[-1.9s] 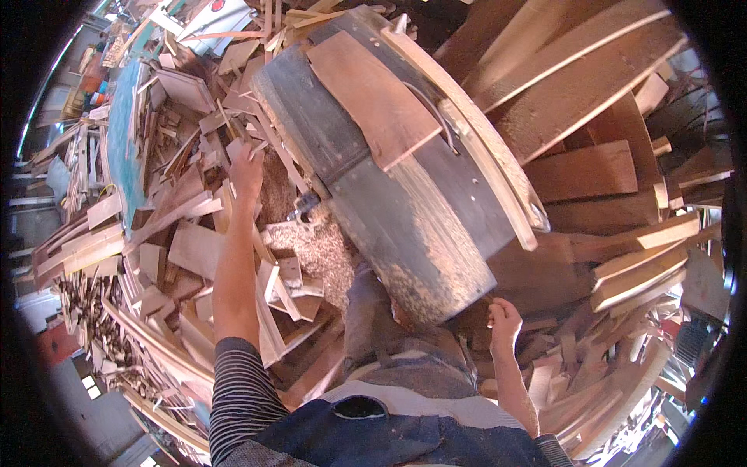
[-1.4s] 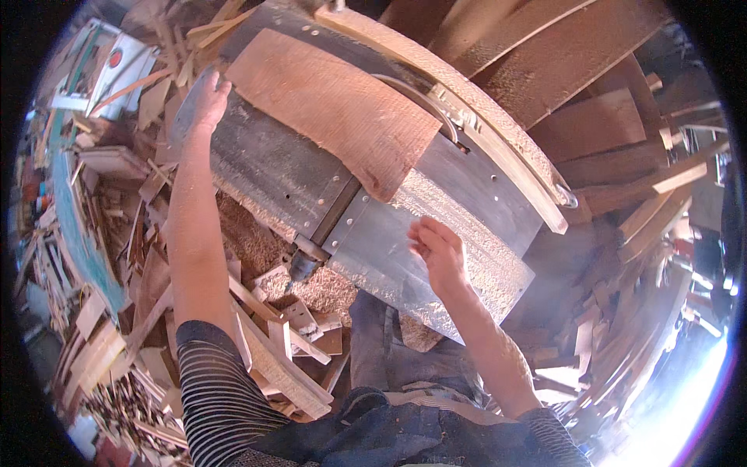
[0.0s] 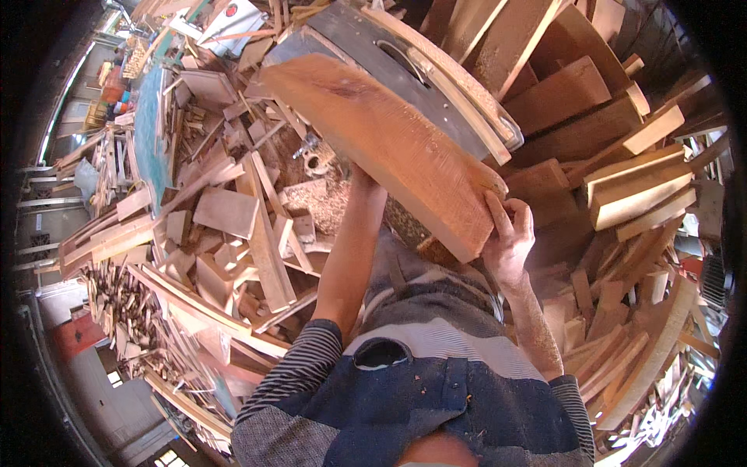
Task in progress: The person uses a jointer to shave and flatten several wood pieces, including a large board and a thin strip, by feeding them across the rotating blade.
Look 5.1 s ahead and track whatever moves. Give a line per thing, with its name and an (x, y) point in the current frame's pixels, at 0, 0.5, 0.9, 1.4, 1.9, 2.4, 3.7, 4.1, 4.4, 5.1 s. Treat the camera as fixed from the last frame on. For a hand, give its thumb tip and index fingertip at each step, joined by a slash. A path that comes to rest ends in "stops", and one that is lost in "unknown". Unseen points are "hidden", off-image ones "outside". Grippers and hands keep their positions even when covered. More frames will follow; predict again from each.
wide reddish-brown wooden board: (385, 146) (437, 187) (442, 196) (460, 185) (477, 179) (477, 173) (450, 131) (442, 116) (439, 113) (432, 107)
left hand: (357, 124)/(381, 105) (441, 163)/(460, 154) (441, 165)/(462, 161) (437, 180)/(421, 172) (473, 166)/(449, 159) (470, 159)/(444, 153) (435, 126)/(415, 116) (487, 187)/(477, 160) (484, 176)/(471, 153) (477, 168)/(461, 138)
right hand: (483, 222)/(492, 193) (499, 270)/(504, 250) (491, 277)/(501, 257) (501, 245)/(499, 242) (518, 238)/(515, 240) (528, 227)/(525, 245) (501, 178)/(500, 196) (494, 169)/(492, 186) (491, 161)/(490, 178) (483, 156)/(481, 163)

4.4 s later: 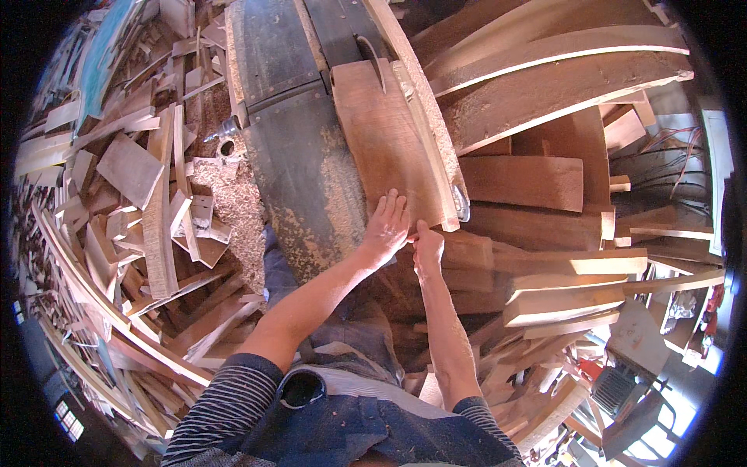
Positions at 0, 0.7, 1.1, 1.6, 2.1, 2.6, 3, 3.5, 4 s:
wide reddish-brown wooden board: (385, 138) (381, 128) (378, 119) (374, 110) (370, 103) stops
left hand: (407, 232)/(403, 205) (402, 221)/(398, 184) (400, 212)/(396, 174) (397, 204)/(391, 168) (393, 197)/(388, 165) (393, 195)/(388, 157) (394, 193)/(387, 154) (392, 192)/(384, 161) (387, 192)/(384, 160)
right hand: (421, 218)/(412, 236) (414, 208)/(408, 213) (414, 195)/(408, 206) (410, 182)/(402, 199) (408, 174)/(402, 191) (407, 173)/(401, 191) (406, 171)/(400, 190) (406, 169)/(400, 188) (431, 175)/(427, 156)

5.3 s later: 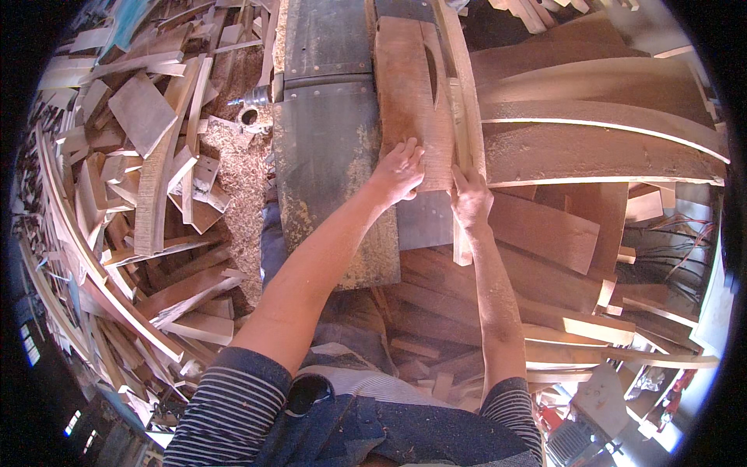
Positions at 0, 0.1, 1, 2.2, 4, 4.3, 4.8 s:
wide reddish-brown wooden board: (409, 96) (408, 94) (408, 86) (404, 72) (400, 54) (402, 43) (403, 41)
left hand: (408, 193)/(411, 161) (408, 191)/(411, 159) (408, 182)/(409, 148) (406, 163)/(409, 133) (403, 133)/(405, 109) (401, 125)/(402, 104) (406, 112)/(407, 91)
right hand: (455, 184)/(454, 167) (454, 183)/(454, 165) (453, 171)/(453, 153) (451, 155)/(451, 137) (446, 129)/(448, 108) (444, 129)/(446, 104) (449, 118)/(451, 100)

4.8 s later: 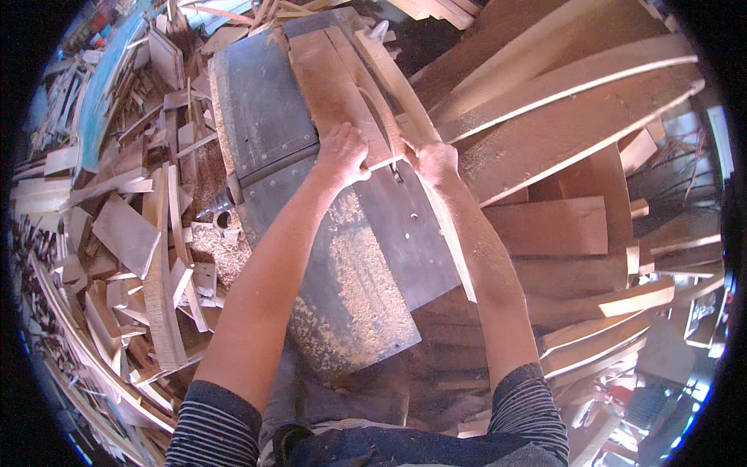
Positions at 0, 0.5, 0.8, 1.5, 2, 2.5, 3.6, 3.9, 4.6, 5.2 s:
wide reddish-brown wooden board: (335, 93) (332, 96) (332, 96) (332, 96) (332, 96) (332, 96) (335, 111) (326, 108) (181, 243) (253, 345)
thin reddish-brown wooden strip: (371, 91) (362, 82) (362, 82) (377, 89) (378, 93) outside (344, 366) (335, 363) (349, 341) (401, 343)
left hand: (363, 167)/(356, 145) (187, 326)/(185, 322) (173, 177)/(165, 170) (256, 101)/(225, 102) (257, 108)/(225, 107) (273, 110)/(243, 109) (337, 47)/(311, 42) (318, 44)/(302, 42) (136, 303)/(93, 228) (223, 386)/(212, 373)
right hand: (408, 155)/(403, 136) (596, 287)/(598, 283) (589, 128)/(591, 118) (341, 40)/(350, 36) (340, 44)/(346, 39) outside outside/(340, 460) (304, 460)/(333, 448) (337, 423)/(353, 408) (389, 423)/(396, 418)

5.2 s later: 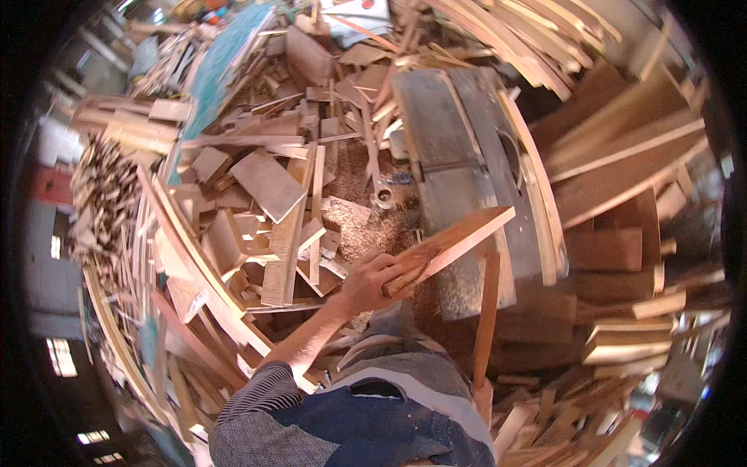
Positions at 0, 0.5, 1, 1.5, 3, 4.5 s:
wide reddish-brown wooden board: (444, 251) (357, 234) (176, 52) hidden hidden hidden
thin reddish-brown wooden strip: (487, 321) (487, 316) (483, 314) (480, 309) (461, 245) (490, 293)
left hand: (405, 282)/(404, 269) (308, 260)/(316, 253) (246, 53)/(247, 54) (422, 283)/(411, 281) (436, 188)/(466, 204) (475, 303)/(474, 283)
right hand: (469, 378)/(474, 377) (466, 367)/(470, 375) (456, 359)/(463, 369) (463, 366)/(471, 370) (479, 382)/(475, 372) (509, 358)/(527, 349)

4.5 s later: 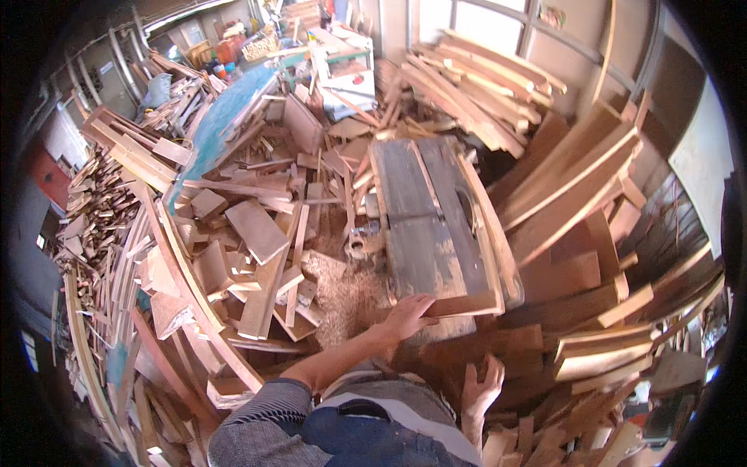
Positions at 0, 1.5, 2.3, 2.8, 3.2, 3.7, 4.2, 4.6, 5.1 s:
thin reddish-brown wooden strip: (449, 307) (413, 288) (406, 263) (404, 242) (401, 215) (398, 186) (397, 171) (404, 180) (423, 264)
left hand: (436, 317)/(434, 299) (427, 294)/(418, 278) (419, 267)/(411, 251) (416, 246)/(408, 233) (413, 219)/(405, 206) (408, 189)/(401, 178) (407, 173)/(400, 163) (396, 169)/(388, 166) (423, 250)/(425, 249)
right hand: (471, 367)/(488, 356) (421, 347)/(427, 330) (414, 316)/(419, 301) (409, 296)/(414, 280) (406, 263)/(411, 249) (402, 229)/(407, 215) (400, 210)/(405, 198) (406, 196)/(407, 198) (443, 301)/(433, 299)

